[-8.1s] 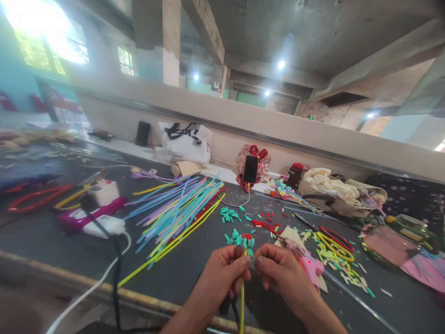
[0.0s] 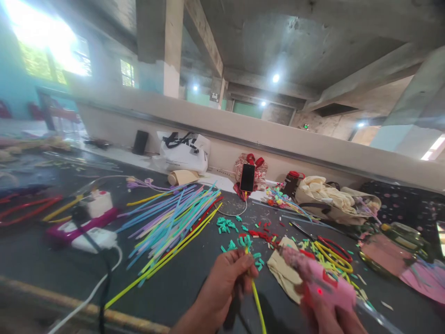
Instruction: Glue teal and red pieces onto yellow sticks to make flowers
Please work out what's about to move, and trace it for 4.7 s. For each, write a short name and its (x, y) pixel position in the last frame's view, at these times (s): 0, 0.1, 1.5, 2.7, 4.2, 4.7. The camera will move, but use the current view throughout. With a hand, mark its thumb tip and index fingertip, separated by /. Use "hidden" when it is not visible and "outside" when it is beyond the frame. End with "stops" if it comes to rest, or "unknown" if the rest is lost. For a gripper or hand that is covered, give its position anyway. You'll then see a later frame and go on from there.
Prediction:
teal and red flower on yellow stick: (247, 252) (246, 252) (265, 272) (276, 298) (275, 294) (273, 295)
pink hot glue gun: hidden (313, 266) (321, 273) stops
left hand: (253, 254)/(255, 274) (252, 254)/(254, 277) (265, 278)/(269, 295) (273, 307)/(272, 324) (269, 302)/(274, 321) (269, 299)/(271, 320)

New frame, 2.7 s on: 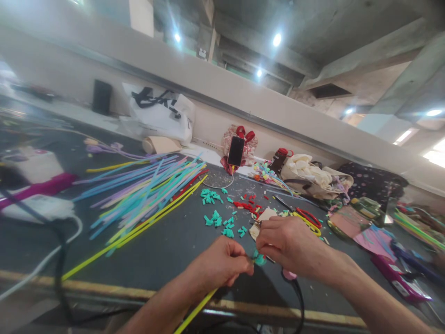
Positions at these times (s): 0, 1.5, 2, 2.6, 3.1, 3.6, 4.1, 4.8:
teal and red flower on yellow stick: (255, 260) (255, 256) (253, 258) (254, 242) (244, 230) (249, 236) stops
left hand: (252, 267)/(249, 280) (248, 263)/(251, 278) (249, 261)/(249, 277) (249, 247)/(247, 261) (244, 240)/(236, 259) (244, 246)/(242, 259) (244, 247)/(241, 258) (252, 246)/(243, 262)
right hand: (260, 247)/(265, 256) (270, 242)/(261, 246) (260, 253)/(255, 262) (276, 240)/(262, 234) (261, 248)/(255, 232) (252, 250)/(248, 226) (253, 247)/(248, 227) (253, 247)/(252, 216)

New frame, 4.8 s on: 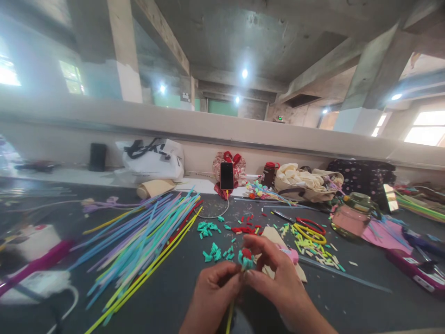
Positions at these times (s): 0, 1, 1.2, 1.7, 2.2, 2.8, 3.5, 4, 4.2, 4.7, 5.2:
left hand: (247, 275)/(243, 295) (247, 276)/(246, 292) (245, 273)/(243, 292) (235, 271)/(240, 279) (236, 272)/(240, 280) (236, 271)/(242, 279) (237, 270)/(242, 282) (237, 271)/(242, 286) (237, 272)/(243, 286) (238, 272)/(244, 282) (239, 274)/(246, 282)
right hand: (251, 275)/(243, 242) (249, 271)/(243, 245) (256, 272)/(254, 242) (245, 266)/(249, 273) (249, 265)/(249, 276) (249, 266)/(249, 275) (249, 264)/(248, 272) (248, 267)/(248, 275) (248, 266)/(247, 275) (248, 261)/(248, 269) (247, 263)/(245, 270)

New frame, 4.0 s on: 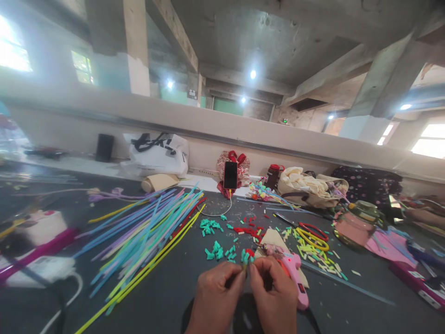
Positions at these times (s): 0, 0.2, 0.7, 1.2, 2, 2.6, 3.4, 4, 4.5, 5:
teal and red flower on yellow stick: (247, 259) (247, 259) (246, 259) (246, 258) (246, 254) (242, 251) (241, 255) (244, 256) stops
left hand: (240, 272)/(245, 287) (241, 272)/(245, 287) (241, 272)/(247, 283) (243, 274)/(248, 283) (244, 271)/(247, 276) (238, 261)/(240, 275) (242, 267)/(240, 276) (243, 267)/(242, 278) (242, 266)/(248, 274) (245, 268)/(251, 272)
right hand: (252, 268)/(251, 277) (252, 267)/(250, 276) (252, 263)/(251, 271) (250, 264)/(248, 271) (251, 260)/(250, 268) (246, 261)/(249, 270) (260, 269)/(269, 285) (257, 267)/(258, 253) (244, 267)/(254, 240) (246, 265)/(254, 241)

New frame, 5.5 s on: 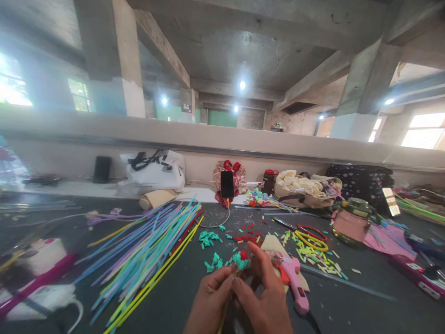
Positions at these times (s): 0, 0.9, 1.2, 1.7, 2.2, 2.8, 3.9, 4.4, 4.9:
teal and red flower on yellow stick: (241, 263) (230, 323) outside outside outside (237, 314) (242, 317) (237, 306) (239, 297)
left hand: (240, 272)/(246, 279) (228, 323)/outside outside outside outside (238, 324)/outside (239, 324)/outside (233, 323)/outside (241, 319)/(238, 320)
right hand: (240, 278)/(247, 247) (263, 295)/(277, 329) (256, 322)/outside outside/(242, 314) outside/(239, 328) outside/(242, 291) (255, 333)/(250, 303) (265, 323)/(264, 333) unknown

